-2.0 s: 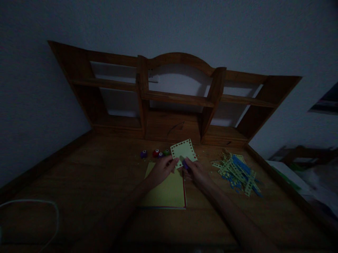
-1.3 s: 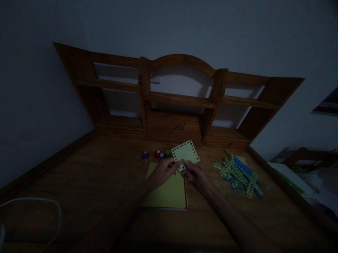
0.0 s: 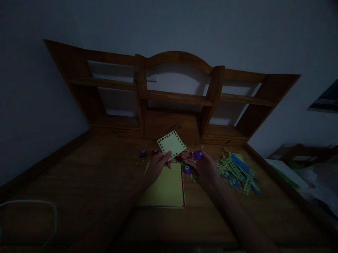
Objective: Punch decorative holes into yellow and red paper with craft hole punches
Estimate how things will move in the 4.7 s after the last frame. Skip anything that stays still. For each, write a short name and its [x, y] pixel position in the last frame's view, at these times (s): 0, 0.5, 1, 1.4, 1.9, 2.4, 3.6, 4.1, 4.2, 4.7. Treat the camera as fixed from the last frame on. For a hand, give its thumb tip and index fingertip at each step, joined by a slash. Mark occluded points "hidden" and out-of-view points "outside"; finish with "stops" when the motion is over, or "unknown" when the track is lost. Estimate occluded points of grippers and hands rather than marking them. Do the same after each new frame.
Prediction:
purple craft punch: [198, 155] [206, 152] [208, 155] [199, 157] [197, 157] stops
left hand: [171, 152]/[171, 165] [170, 151]/[169, 164] [167, 150]/[171, 158] [165, 150]/[172, 154] [170, 154]/[174, 154] [174, 159]/[176, 153] [174, 157]/[174, 148] [173, 157]/[175, 148] [173, 158]/[175, 148] [172, 157]/[176, 153]
right hand: [202, 147]/[194, 157] [210, 146]/[204, 155] [200, 151]/[200, 151] [197, 155]/[196, 156] [200, 152]/[197, 157] [205, 150]/[201, 152] [201, 151]/[199, 159] [200, 152]/[198, 163] [200, 153]/[200, 161] [199, 171]/[201, 169]

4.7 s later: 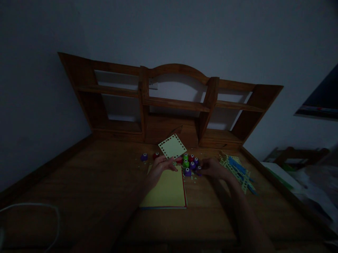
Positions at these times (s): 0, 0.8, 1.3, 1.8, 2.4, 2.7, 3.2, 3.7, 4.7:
purple craft punch: [199, 171] [194, 156] [189, 159] [185, 162] stops
left hand: [174, 159]/[177, 156] [173, 156]/[176, 154] [176, 157]/[177, 161] [174, 157]/[175, 156] [176, 159]/[175, 158] [177, 160]/[175, 158] [177, 160]/[175, 161] stops
right hand: [198, 172]/[200, 171] [194, 158]/[193, 152] [189, 164]/[188, 155] [186, 166]/[186, 158] [184, 168]/[184, 159] stops

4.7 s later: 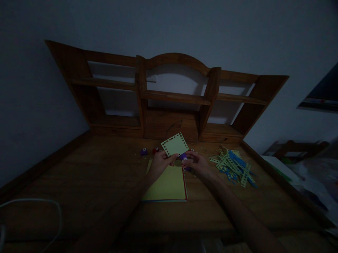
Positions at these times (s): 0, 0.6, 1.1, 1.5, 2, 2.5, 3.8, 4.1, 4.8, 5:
yellow paper square with punched border: [175, 146] [175, 146] [176, 148] [178, 149] [178, 151] [179, 151] [178, 153] [175, 150] [169, 146] [169, 147]
purple craft punch: [183, 157] [184, 157] [184, 158] [184, 158] [185, 159] [185, 160] [184, 163] [183, 162] [189, 158] [194, 155]
left hand: [178, 155]/[176, 157] [178, 155]/[176, 157] [178, 157]/[177, 157] [179, 158]/[178, 159] [180, 160]/[179, 162] [179, 161]/[181, 159] [178, 158]/[178, 161] [175, 154]/[176, 157] [171, 150]/[172, 154] [171, 150]/[172, 154]
right hand: [184, 163]/[184, 155] [184, 163]/[184, 156] [184, 163]/[184, 157] [185, 161]/[184, 156] [185, 161]/[185, 158] [185, 162]/[184, 158] [184, 163]/[183, 162] [183, 165]/[182, 162] [191, 153]/[189, 155] [195, 149]/[191, 152]

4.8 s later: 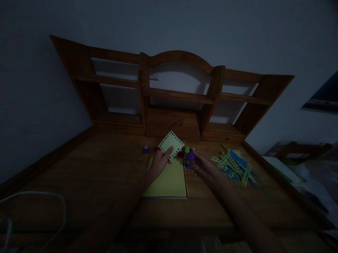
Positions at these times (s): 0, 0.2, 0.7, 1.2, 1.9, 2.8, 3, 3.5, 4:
purple craft punch: [191, 157] [196, 154] [199, 152] [199, 153] [200, 153] [195, 153] [192, 154] [188, 156] [186, 157]
left hand: [173, 148]/[173, 153] [173, 148]/[173, 152] [173, 148]/[173, 153] [173, 148]/[173, 153] [173, 148]/[173, 153] [176, 149]/[177, 154] [178, 152]/[177, 151] stops
right hand: [193, 152]/[190, 153] [197, 148]/[192, 151] [201, 144]/[196, 151] [200, 145]/[197, 153] [201, 145]/[197, 152] [199, 148]/[195, 152] [196, 152]/[194, 151] [190, 162]/[188, 153] [187, 164]/[186, 155]

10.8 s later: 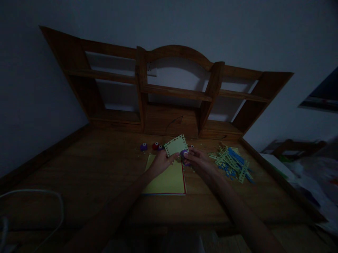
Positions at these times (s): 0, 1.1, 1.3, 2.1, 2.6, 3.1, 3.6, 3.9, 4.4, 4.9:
yellow paper square with punched border: [176, 146] [176, 147] [177, 148] [174, 142] [172, 140] [171, 140] [170, 143] [170, 144] [170, 144] [168, 144]
purple craft punch: [184, 154] [184, 155] [184, 155] [183, 154] [187, 153] [193, 151] [185, 157] [183, 159] [183, 159] [179, 160]
left hand: [178, 154]/[179, 152] [178, 155]/[179, 150] [179, 155]/[180, 149] [177, 151]/[176, 155] [175, 149]/[175, 154] [174, 148]/[175, 155] [173, 150]/[172, 158] [174, 151]/[173, 159] [173, 151]/[173, 159] [169, 150]/[169, 156]
right hand: [186, 155]/[185, 152] [184, 154]/[183, 154] [184, 154]/[183, 154] [186, 154]/[183, 154] [191, 148]/[184, 151] [195, 144]/[190, 152] [186, 153]/[184, 154] [181, 158]/[180, 157] [182, 157]/[181, 156] [180, 160]/[176, 157]

